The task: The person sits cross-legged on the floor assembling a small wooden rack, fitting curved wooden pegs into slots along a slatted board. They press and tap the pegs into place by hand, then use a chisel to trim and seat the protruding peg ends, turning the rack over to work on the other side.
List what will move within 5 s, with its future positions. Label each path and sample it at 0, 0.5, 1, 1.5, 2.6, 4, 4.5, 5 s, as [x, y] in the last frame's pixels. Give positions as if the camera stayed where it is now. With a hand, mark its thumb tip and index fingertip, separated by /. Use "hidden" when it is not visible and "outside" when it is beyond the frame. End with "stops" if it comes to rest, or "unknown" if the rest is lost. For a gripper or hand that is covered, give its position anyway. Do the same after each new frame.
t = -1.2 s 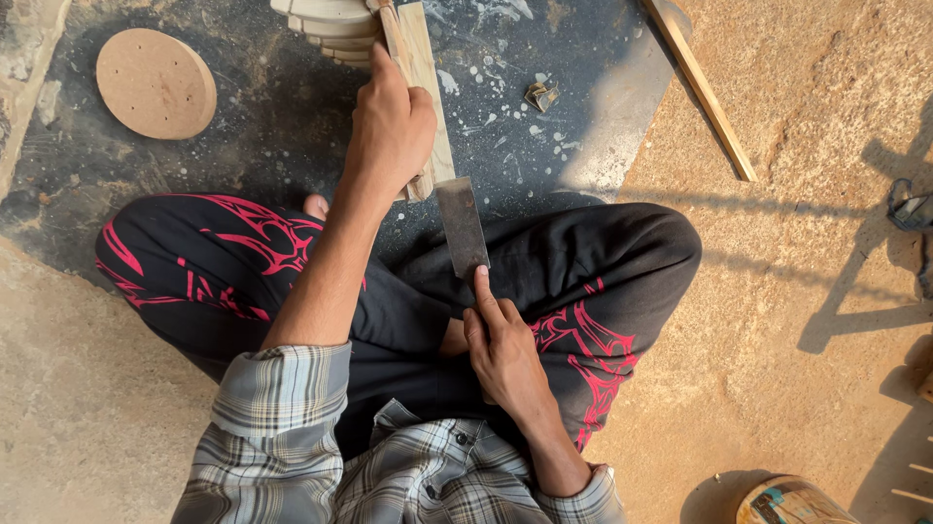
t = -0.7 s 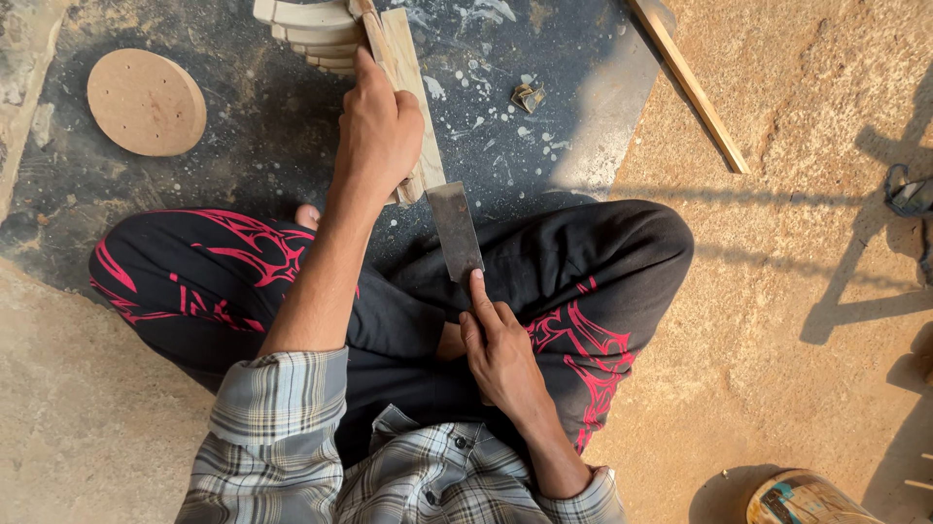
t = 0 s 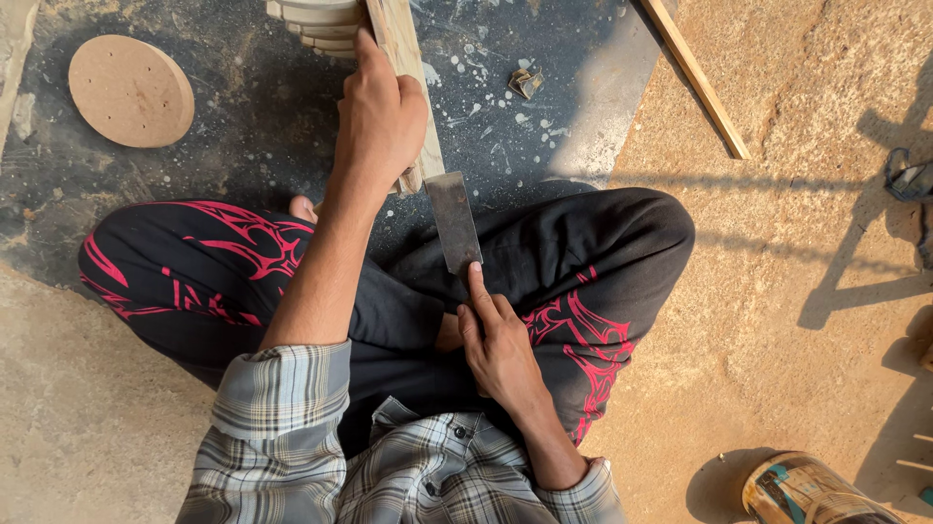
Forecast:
wide metal chisel: [459, 245] [458, 244] [454, 239] [451, 220] [451, 237] [452, 230] [452, 206] [453, 212]
left hand: [400, 75]/[364, 26] [398, 76]/[367, 31] [396, 78]/[363, 31] [399, 84]/[368, 39] [392, 71]/[355, 13] stops
right hand: [461, 311]/[474, 261] [459, 309]/[471, 259] [455, 308]/[468, 260] [452, 296]/[467, 247] [450, 303]/[465, 252] [452, 300]/[463, 251] [455, 290]/[468, 241] [453, 280]/[467, 233]

